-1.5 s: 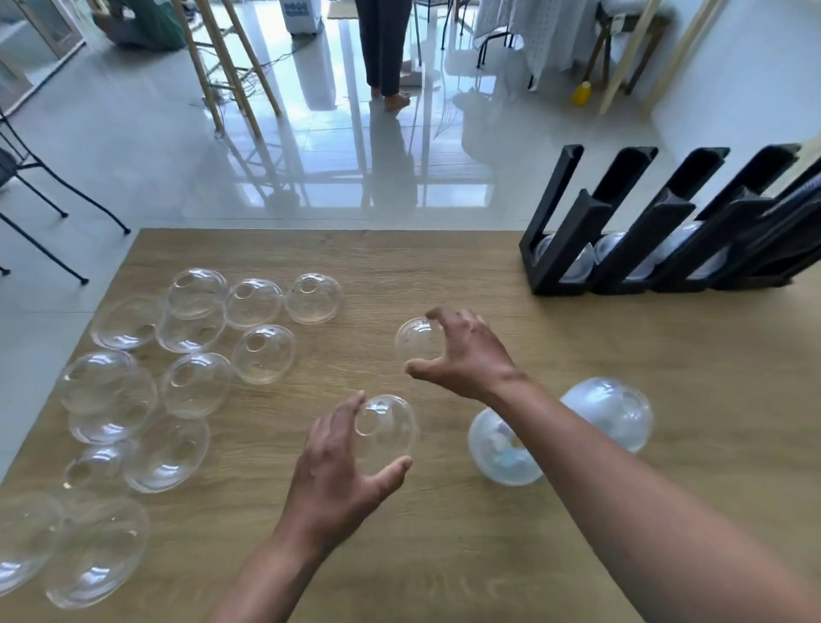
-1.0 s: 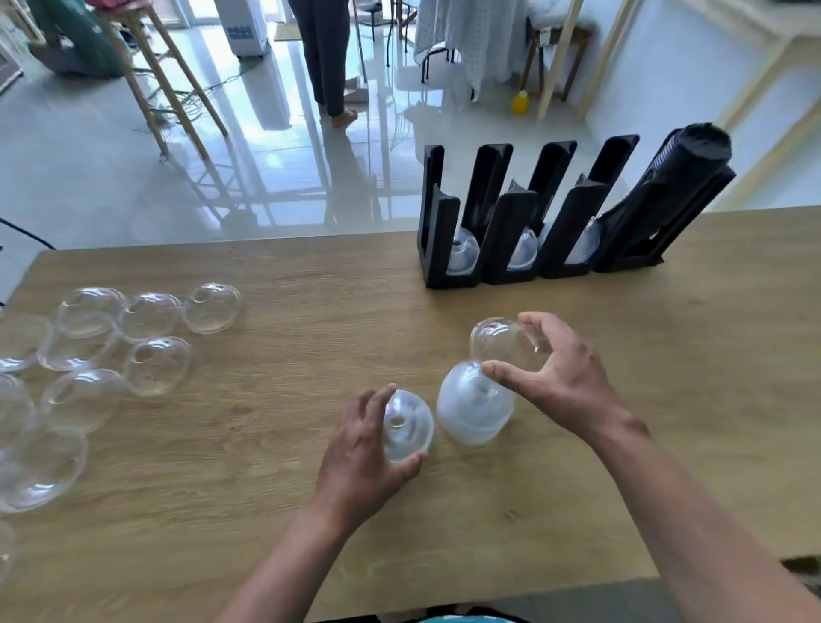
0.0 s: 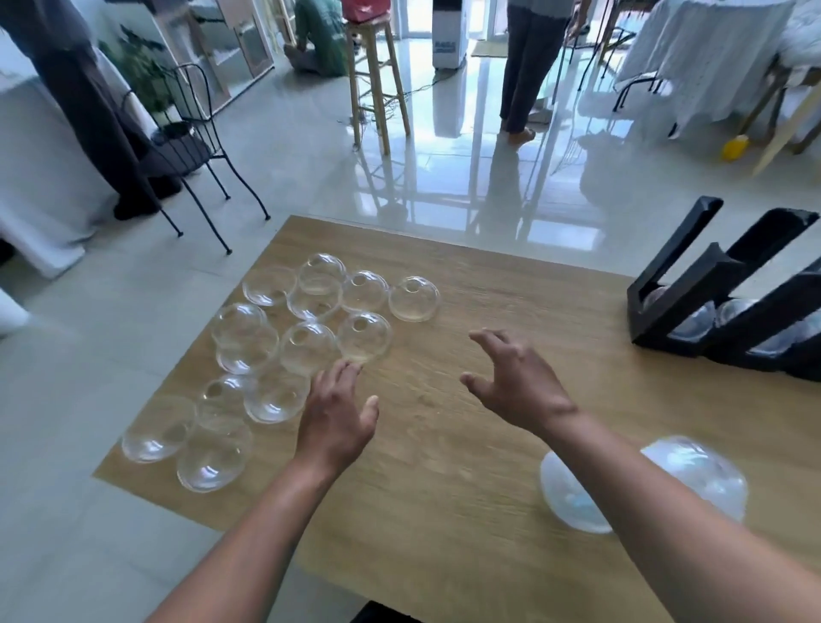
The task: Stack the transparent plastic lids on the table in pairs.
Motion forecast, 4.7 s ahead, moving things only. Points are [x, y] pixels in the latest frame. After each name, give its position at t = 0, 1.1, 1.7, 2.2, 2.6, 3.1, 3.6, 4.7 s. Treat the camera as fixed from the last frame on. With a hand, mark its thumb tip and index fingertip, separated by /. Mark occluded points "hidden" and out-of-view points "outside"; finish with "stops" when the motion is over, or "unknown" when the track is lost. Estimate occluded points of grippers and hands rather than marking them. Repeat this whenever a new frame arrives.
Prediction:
clear dome lid: [414, 298] [493, 354] [690, 388] [688, 474] hidden hidden hidden hidden
clear dome lid: [364, 335] [445, 377] [600, 473] [589, 469] hidden hidden hidden hidden
clear dome lid: [310, 348] [310, 348] [310, 348] [310, 348] [310, 348] [310, 348] [302, 348] [431, 389]
clear dome lid: [276, 394] [276, 394] [276, 394] [276, 394] [276, 394] [276, 394] [282, 402] [371, 425]
left hand: [373, 401]/[358, 365] [453, 404]/[440, 343] [622, 520]/[604, 428] [619, 515]/[590, 432] [620, 518]/[565, 416] [304, 445]/[292, 410] [277, 433]/[289, 424] [384, 454]/[361, 388]
right hand: [463, 375]/[472, 331] [481, 376]/[501, 332] [675, 431]/[713, 362] [680, 508]/[705, 430] [675, 516]/[710, 426] [435, 425]/[441, 378] [321, 352]/[293, 336] [418, 419]/[431, 354]

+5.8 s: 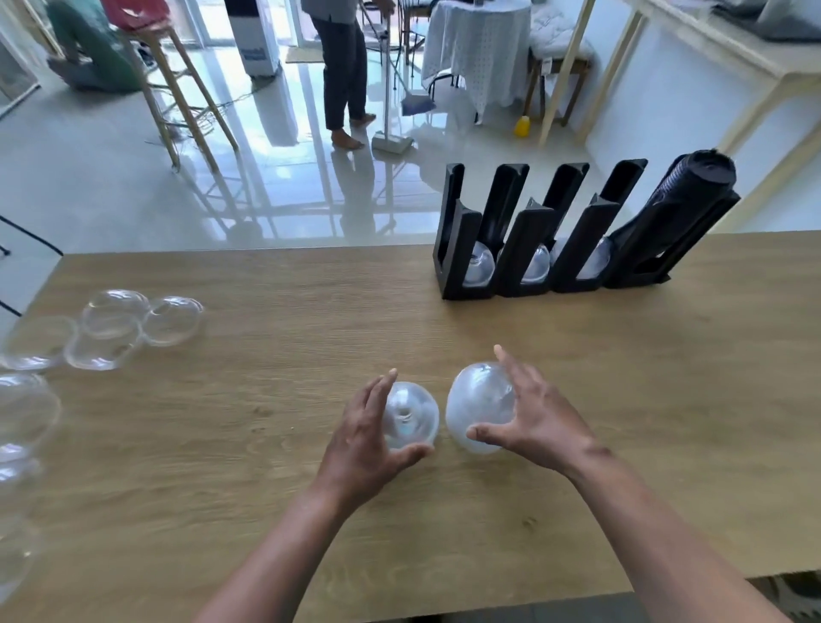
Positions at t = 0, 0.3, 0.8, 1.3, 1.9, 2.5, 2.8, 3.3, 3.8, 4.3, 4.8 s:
clear dome lid: [19, 424] [19, 424] [19, 424] [57, 425] [227, 415] [231, 402] [379, 341] [484, 393] hidden hidden hidden
clear dome lid: [13, 480] [13, 480] [13, 480] [13, 480] [13, 480] [13, 480] [13, 480] [13, 480] [13, 480] [13, 480] outside
clear dome lid: [10, 559] [10, 559] [10, 559] [36, 551] [167, 482] [184, 472] [319, 426] [406, 413] hidden hidden hidden
left hand: [432, 450]/[394, 371] [283, 448]/[257, 408] outside [4, 601]/[14, 575] [95, 500]/[94, 482] [187, 504]/[148, 448] [321, 460]/[287, 397] [421, 450]/[392, 380] [381, 443]/[336, 384] outside outside
right hand: [470, 432]/[500, 343] [401, 394]/[422, 320] [74, 467]/[65, 431] [86, 451]/[84, 455] [253, 416]/[265, 419] [219, 433]/[247, 364] [363, 377]/[400, 306] [472, 417]/[501, 349] [438, 382]/[466, 320] [105, 503]/[98, 456] outside

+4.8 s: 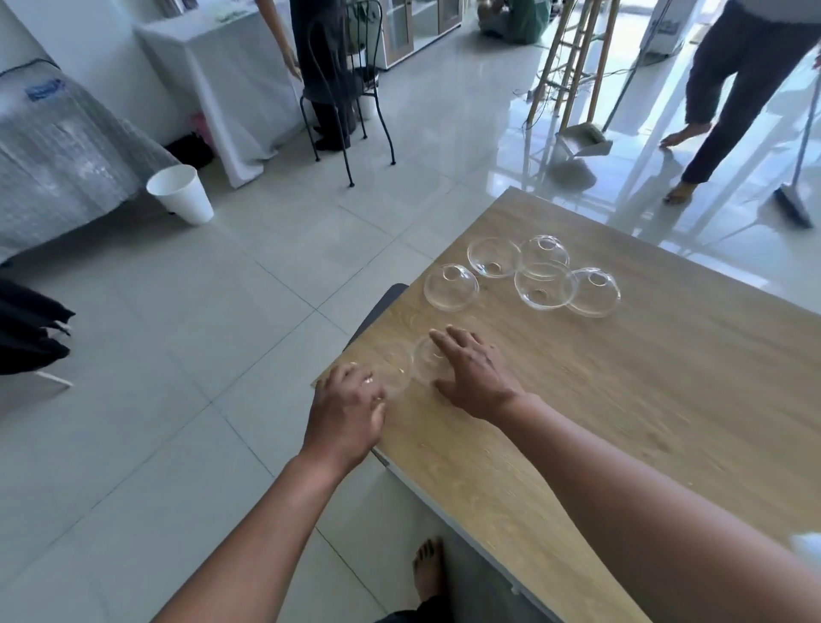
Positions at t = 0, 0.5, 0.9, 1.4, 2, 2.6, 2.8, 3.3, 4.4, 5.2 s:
clear dome lid: [594, 292] [594, 292] [594, 292] [594, 292] [594, 292] [594, 292] [594, 292] [594, 292] [654, 414] outside
clear dome lid: [545, 285] [545, 285] [545, 285] [545, 285] [545, 285] [545, 285] [545, 285] [545, 285] [587, 376] outside
clear dome lid: [434, 360] [538, 377] [586, 418] outside outside outside hidden hidden hidden hidden
clear dome lid: [382, 367] [468, 378] [489, 391] [610, 458] outside outside hidden hidden hidden hidden
left hand: [380, 408]/[382, 396] [451, 376]/[449, 378] [509, 432]/[488, 360] [622, 503]/[600, 428] outside outside [777, 511]/[733, 434] [496, 341]/[499, 314] [596, 387]/[584, 328] outside
right hand: [437, 381]/[436, 328] [530, 403]/[550, 353] [576, 449]/[599, 395] outside outside outside outside [595, 321]/[607, 279] [636, 426]/[683, 388] outside

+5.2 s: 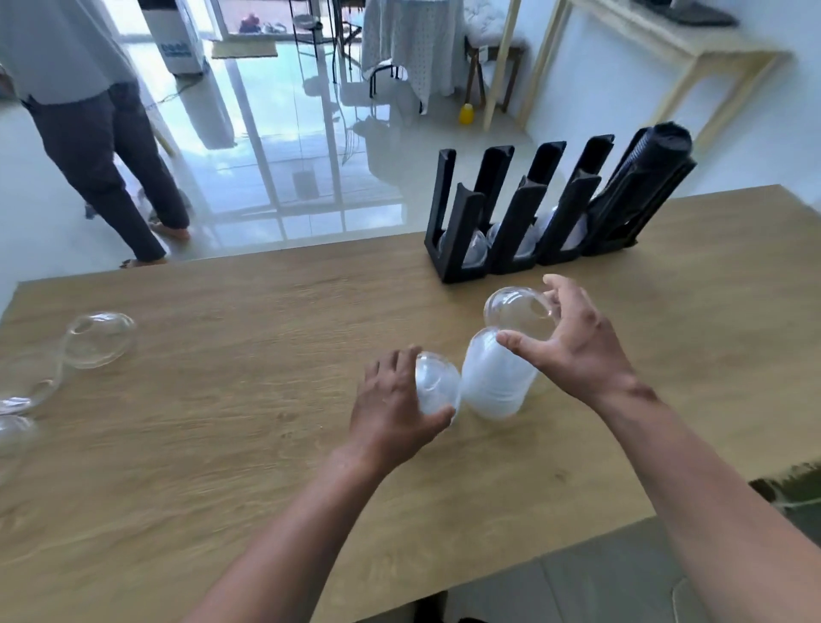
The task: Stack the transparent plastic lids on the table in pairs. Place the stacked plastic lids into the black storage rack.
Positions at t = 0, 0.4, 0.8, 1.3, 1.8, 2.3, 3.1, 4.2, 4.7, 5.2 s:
clear dome lid: [518, 316] [502, 352] hidden hidden hidden hidden hidden hidden hidden hidden
clear dome lid: [23, 383] [23, 383] [23, 383] [23, 383] [31, 398] [165, 403] [387, 319] [505, 356] hidden hidden
clear dome lid: [10, 443] [10, 443] [10, 443] [10, 443] [20, 439] [88, 436] [346, 393] [432, 381] hidden hidden
left hand: [453, 409]/[419, 345] [463, 416]/[407, 343] [253, 432]/[225, 410] [6, 496]/outside [24, 452]/outside [102, 464]/[52, 414] [366, 433]/[338, 355] [438, 403]/[390, 335] [155, 493]/[109, 471] [100, 449]/[53, 427]
right hand: [499, 338]/[542, 282] [493, 371]/[514, 314] [372, 354]/[379, 309] [66, 420]/[57, 388] [36, 409]/[38, 406] [150, 403]/[182, 363] [368, 352]/[411, 289] [475, 359]/[505, 301] [250, 447]/[250, 401] [79, 378]/[81, 318]

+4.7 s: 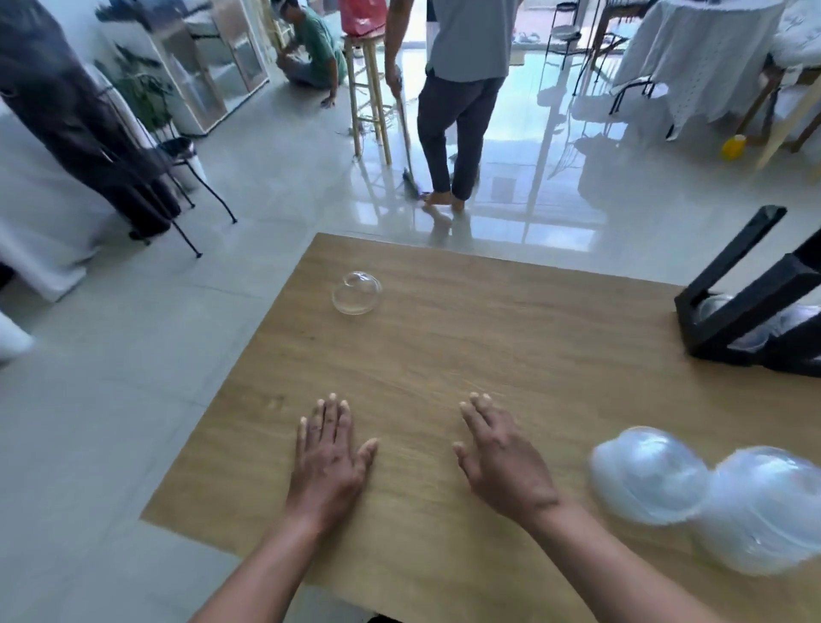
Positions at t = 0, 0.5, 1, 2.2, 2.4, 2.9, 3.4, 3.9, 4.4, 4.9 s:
stack of clear dome lids: [648, 475] [648, 475] [648, 475] [648, 475] [648, 475] [602, 452] [785, 311] outside outside outside
clear dome lid: [357, 293] [357, 293] [364, 308] [656, 466] hidden hidden hidden hidden hidden hidden
left hand: [369, 438]/[340, 402] [340, 382]/[314, 351] [341, 364]/[323, 331] [646, 444]/[639, 448] [653, 435]/[643, 456] [598, 415]/[599, 437] outside/[807, 286] outside outside outside
right hand: [452, 439]/[460, 398] [341, 322]/[356, 277] [350, 326]/[368, 283] [651, 511]/[705, 456] [690, 519]/[690, 503] [657, 453]/[629, 466] outside outside outside outside

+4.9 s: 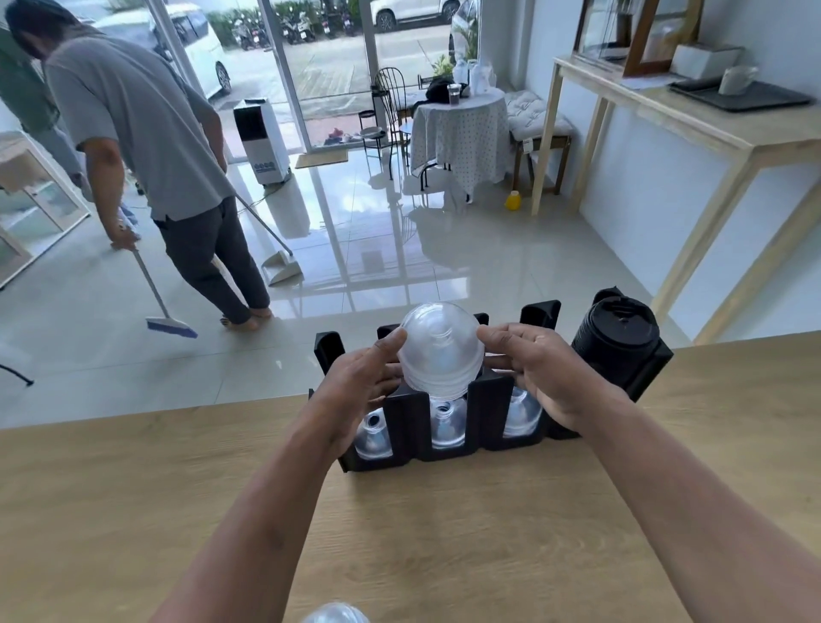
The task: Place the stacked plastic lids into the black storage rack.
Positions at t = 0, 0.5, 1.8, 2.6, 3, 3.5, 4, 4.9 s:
stack of clear dome lids: [440, 349] [442, 381] [429, 423] stops
stack of clear dome lids: [335, 614] [335, 614] outside outside outside [349, 557] [348, 322] [366, 361]
left hand: [404, 330]/[411, 353] [414, 360]/[421, 385] outside outside outside [258, 594]/[296, 559] [280, 324]/[290, 334] [311, 358]/[328, 377]
right hand: [477, 329]/[467, 345] [474, 346]/[461, 371] outside outside outside [366, 547]/[358, 560] [365, 296]/[367, 322] [380, 337]/[382, 359]

